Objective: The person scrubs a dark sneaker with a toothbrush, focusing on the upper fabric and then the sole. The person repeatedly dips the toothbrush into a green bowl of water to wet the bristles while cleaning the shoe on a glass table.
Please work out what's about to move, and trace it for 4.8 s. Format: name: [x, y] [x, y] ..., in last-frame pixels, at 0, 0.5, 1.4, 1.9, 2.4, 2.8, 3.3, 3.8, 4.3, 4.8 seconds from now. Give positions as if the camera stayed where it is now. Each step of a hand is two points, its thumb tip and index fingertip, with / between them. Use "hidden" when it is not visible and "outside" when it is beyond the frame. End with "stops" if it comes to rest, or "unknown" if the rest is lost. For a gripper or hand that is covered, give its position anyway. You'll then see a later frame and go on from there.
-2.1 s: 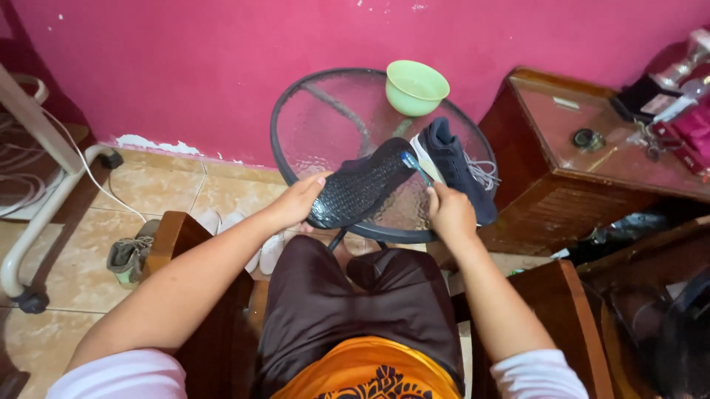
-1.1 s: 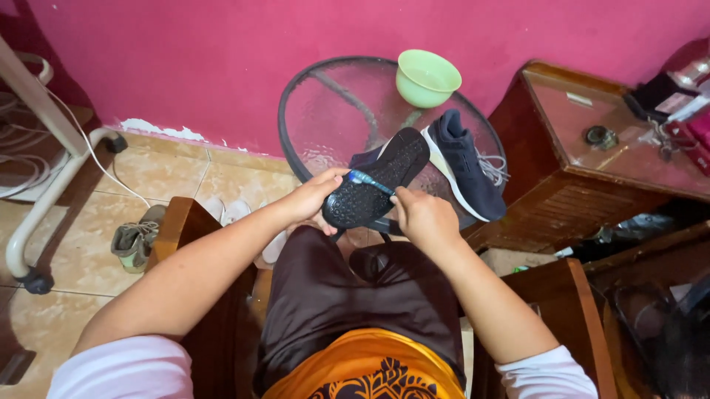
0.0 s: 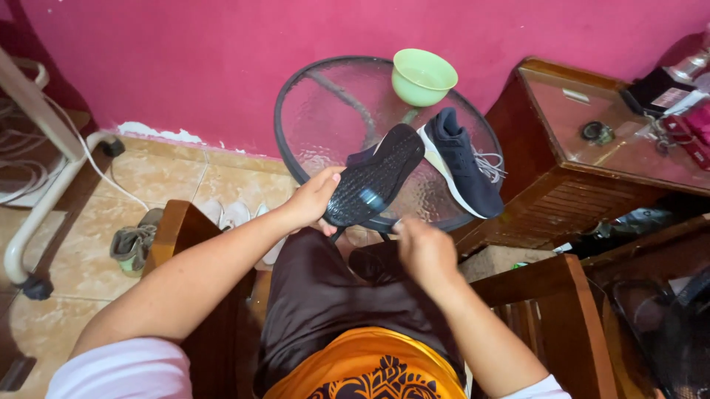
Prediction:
blue toothbrush: [383, 212] [387, 213] [378, 190] [368, 201] [374, 201] [361, 221] [377, 220] [406, 194] [388, 206] [421, 165]
right hand: [400, 232]/[402, 230] [404, 231]/[404, 223] [392, 212]/[394, 204] [384, 217]/[385, 206] [385, 219]/[387, 214] [381, 243]/[382, 243] [395, 237]/[395, 231] [415, 215]/[416, 209] [403, 220]/[406, 217] [428, 187]/[432, 186]

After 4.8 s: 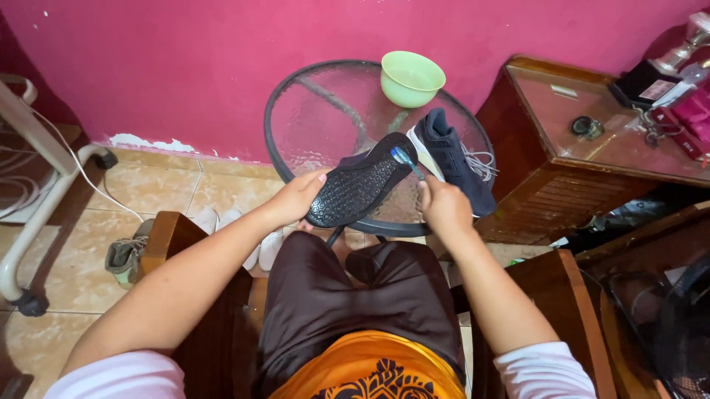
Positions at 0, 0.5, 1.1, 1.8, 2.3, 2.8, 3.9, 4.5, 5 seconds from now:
blue toothbrush: [412, 166] [358, 203] [394, 179] [417, 164] [402, 178] [424, 163] [418, 159] [369, 210] [402, 183]
right hand: [420, 187]/[424, 186] [375, 221]/[377, 219] [406, 200]/[408, 198] [429, 184]/[430, 180] [416, 196]/[418, 193] [437, 184]/[437, 182] [428, 181]/[431, 179] [389, 227]/[388, 219] [412, 205]/[413, 199]

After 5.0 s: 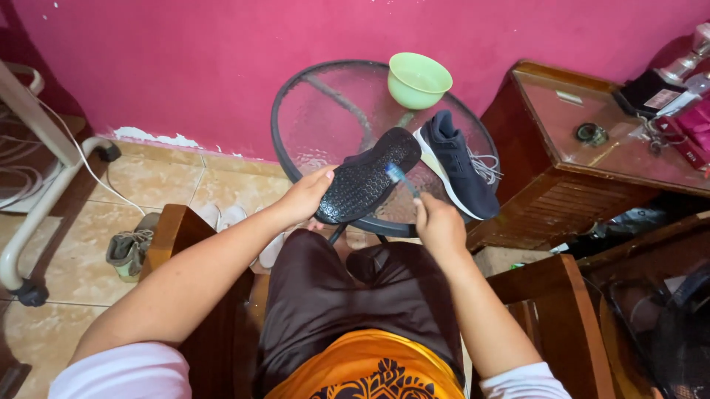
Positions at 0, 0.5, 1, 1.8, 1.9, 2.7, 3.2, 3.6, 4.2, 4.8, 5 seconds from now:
blue toothbrush: [407, 184] [387, 189] [349, 213] [361, 206] [376, 193] [354, 225] [387, 203] [375, 220] [367, 224] [394, 182] [424, 170]
left hand: [330, 173]/[347, 169] [328, 178]/[346, 175] [324, 176]/[344, 180] [332, 171]/[349, 175] [333, 170]/[348, 175] [338, 185]/[354, 175] [333, 178]/[348, 173] [333, 178]/[348, 176] [325, 176]/[340, 173] stops
right hand: [416, 206]/[418, 200] [396, 210]/[403, 217] [372, 229]/[374, 223] [382, 222]/[385, 215] [388, 213]/[395, 213] [372, 244]/[374, 238] [399, 221]/[401, 216] [394, 234]/[392, 227] [388, 240]/[387, 236] [407, 204]/[411, 203] [438, 193]/[439, 187]

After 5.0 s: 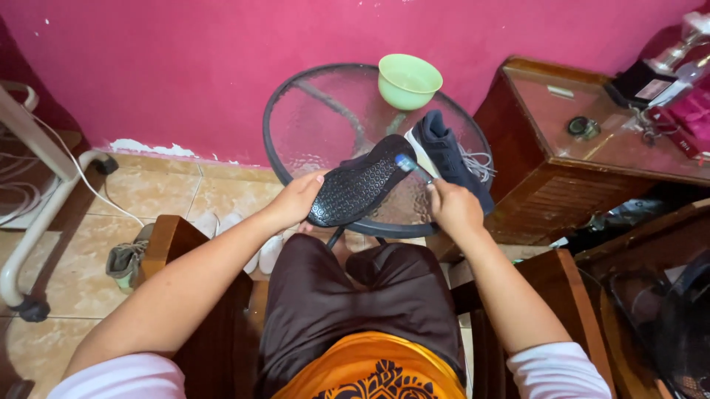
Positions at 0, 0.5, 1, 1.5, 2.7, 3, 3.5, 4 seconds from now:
blue toothbrush: [417, 171] [382, 170] [422, 151] [400, 172] [426, 164] [421, 176] [410, 185] [367, 224]
right hand: [431, 192]/[432, 186] [402, 188]/[402, 188] [435, 168]/[438, 168] [414, 192]/[414, 183] [441, 185]/[441, 183] [433, 195]/[434, 193] [424, 207]/[423, 207] [383, 245]/[383, 235]

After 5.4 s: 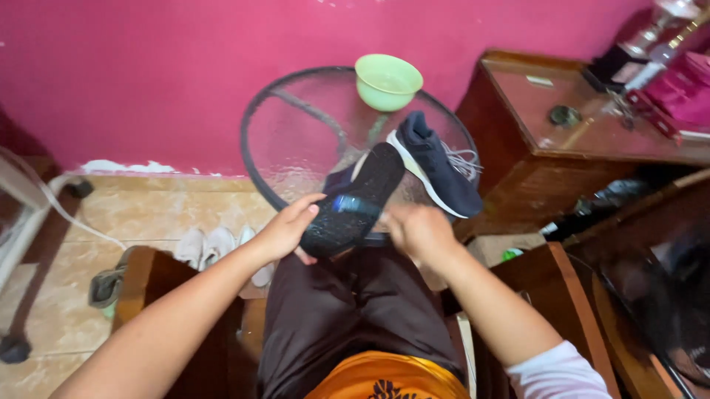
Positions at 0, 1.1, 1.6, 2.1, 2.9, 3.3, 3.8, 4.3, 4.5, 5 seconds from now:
blue toothbrush: [366, 209] [395, 171] [396, 176] [395, 187] [349, 218] [381, 213] [369, 226] [408, 196] [447, 184] [501, 221]
left hand: [315, 206]/[327, 197] [302, 199]/[317, 192] [300, 201]/[317, 195] [295, 195]/[317, 190] [308, 203]/[326, 197] [308, 200]/[327, 194] [301, 194]/[319, 191] [303, 200]/[321, 194] [306, 203]/[322, 197] [316, 215]/[327, 204]
right hand: [385, 218]/[392, 223] [411, 185]/[420, 194] [411, 191]/[414, 194] [407, 204]/[407, 197] [368, 233]/[377, 237] [400, 228]/[406, 233] [385, 241]/[392, 245] [425, 217]/[426, 211] [462, 203]/[464, 196] [516, 243]/[513, 236]

